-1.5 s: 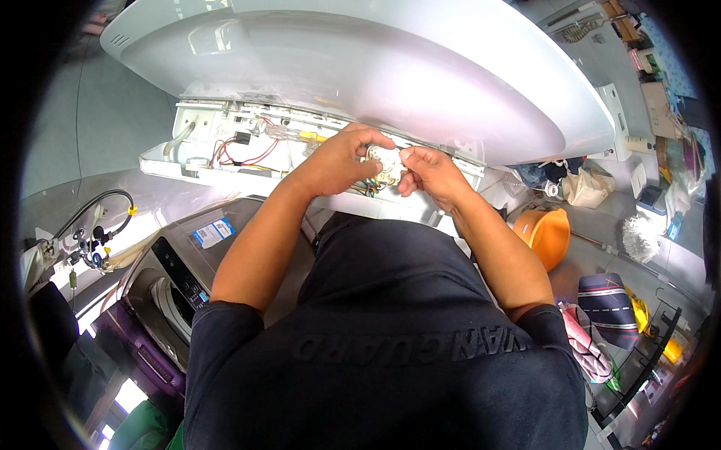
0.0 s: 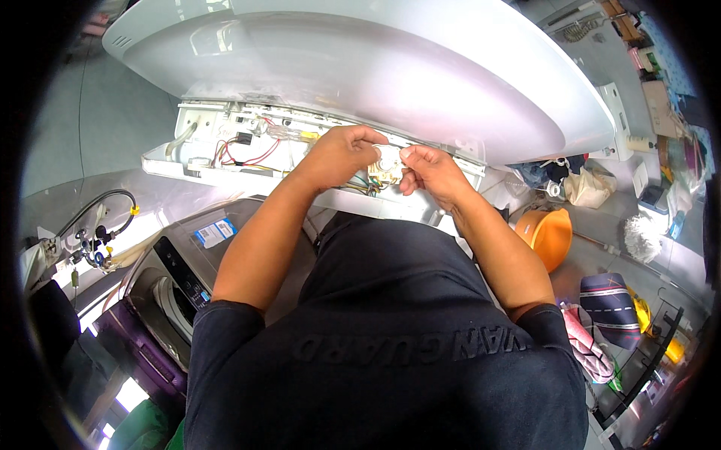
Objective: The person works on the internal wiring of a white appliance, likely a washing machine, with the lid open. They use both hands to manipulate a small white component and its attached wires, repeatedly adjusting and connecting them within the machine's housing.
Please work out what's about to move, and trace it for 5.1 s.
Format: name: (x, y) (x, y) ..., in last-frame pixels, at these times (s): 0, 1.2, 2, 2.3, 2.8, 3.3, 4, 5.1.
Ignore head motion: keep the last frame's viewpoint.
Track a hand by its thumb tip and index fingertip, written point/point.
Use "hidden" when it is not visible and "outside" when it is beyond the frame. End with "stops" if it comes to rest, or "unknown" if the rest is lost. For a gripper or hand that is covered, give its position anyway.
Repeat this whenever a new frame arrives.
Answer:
clear plastic timer cover: (385, 163) (383, 161) (317, 149) (325, 142) (357, 144) (363, 140) (365, 146) (383, 158)
left hand: (376, 153)/(383, 144) (377, 160)/(381, 143) (311, 154)/(320, 137) (312, 145)/(316, 129) (348, 140)/(357, 126) (370, 153)/(362, 124) (365, 164)/(363, 114) (380, 179)/(386, 137)

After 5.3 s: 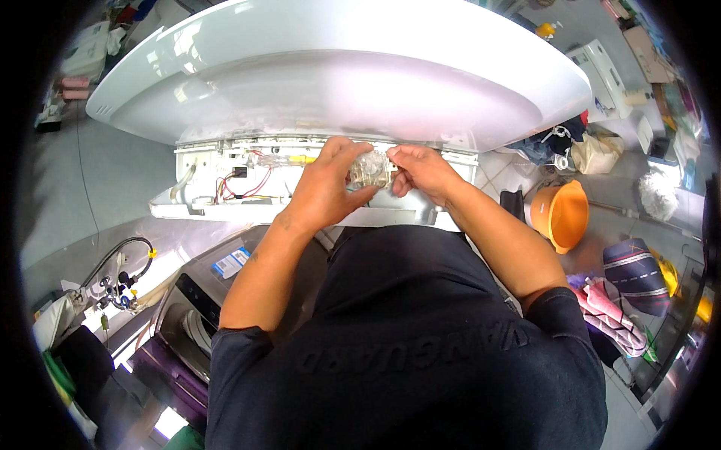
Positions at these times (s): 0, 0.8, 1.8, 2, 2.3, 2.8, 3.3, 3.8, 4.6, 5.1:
white wired timer mechanism: (377, 169) (377, 167) (375, 170) (375, 169) (376, 170) (376, 169) (372, 165) (376, 174) (388, 177) (398, 181)
clear plastic timer cover: (370, 168) (374, 166) (374, 167) (374, 167) (375, 168) (374, 167) (371, 164) (370, 177) (378, 181) (389, 184)
left hand: (372, 190)/(370, 148) (372, 187)/(375, 147) (369, 176)/(370, 161) (368, 176)/(370, 159) (367, 177)/(372, 159) (374, 173)/(372, 161) (370, 175)/(370, 155) (366, 189)/(376, 158) (371, 197)/(389, 160) (378, 197)/(400, 168)
right hand: (389, 151)/(383, 163) (387, 147)/(385, 164) (381, 169)/(381, 169) (381, 168)/(381, 169) (380, 170)/(383, 169) (380, 171)/(382, 168) (380, 170)/(379, 165) (403, 141)/(395, 158) (401, 153)/(395, 168) (404, 152)/(404, 172)

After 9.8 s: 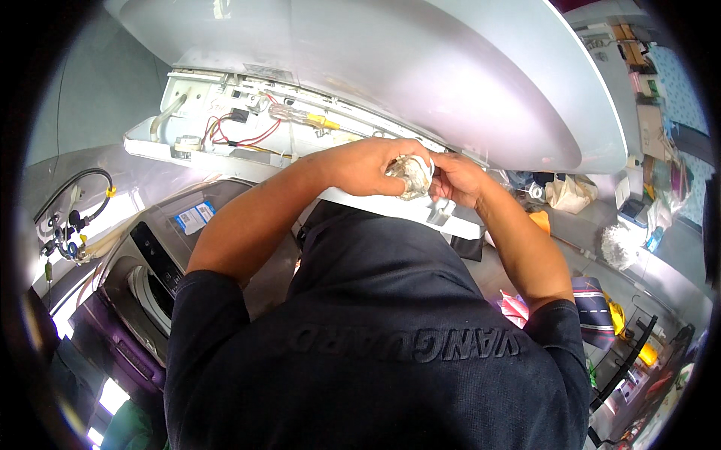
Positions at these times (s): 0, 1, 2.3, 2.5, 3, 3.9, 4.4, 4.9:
white wired timer mechanism: (412, 175) (410, 173) (392, 147) (392, 146) (392, 149) (390, 156) stops
clear plastic timer cover: (408, 177) (406, 174) (391, 145) (391, 145) (391, 148) (389, 157) stops
left hand: (399, 186)/(427, 165) (397, 184)/(424, 163) (395, 149)/(392, 133) (391, 145)/(392, 133) (389, 153)/(388, 136) (401, 131)/(381, 149) (401, 140)/(381, 147) (398, 145)/(390, 152)
right hand: (424, 150)/(415, 169) (413, 152)/(424, 168) (395, 158)/(396, 156) (394, 155)/(395, 154) (393, 153)/(393, 151) (395, 163)/(391, 153) stops

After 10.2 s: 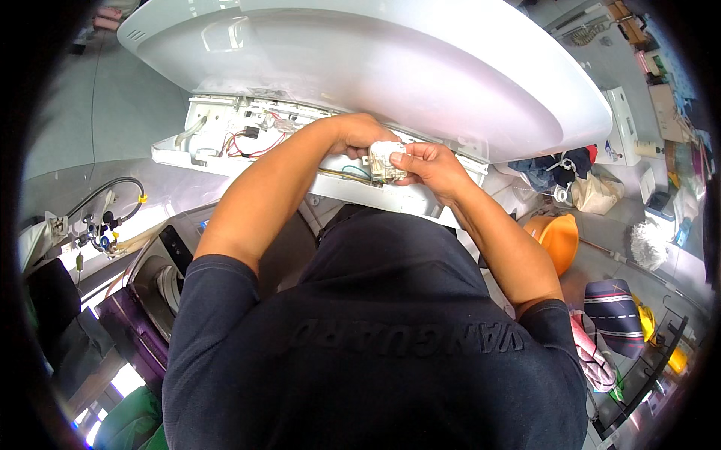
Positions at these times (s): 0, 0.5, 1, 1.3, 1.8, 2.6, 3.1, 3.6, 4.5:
left hand: (395, 144)/(388, 153) (394, 149)/(392, 157) (392, 139)/(394, 151) (390, 132)/(395, 145) (387, 133)/(391, 141) (392, 142)/(391, 152) (395, 141)/(389, 153) (378, 142)/(377, 141) (363, 170)/(381, 142)
right hand: (391, 157)/(388, 158) (388, 159)/(387, 156) (389, 158)/(386, 153) (390, 156)/(386, 150) (390, 154)/(387, 150) (389, 154)/(385, 153) (389, 155)/(383, 154) (391, 153)/(389, 156) (415, 132)/(402, 147)

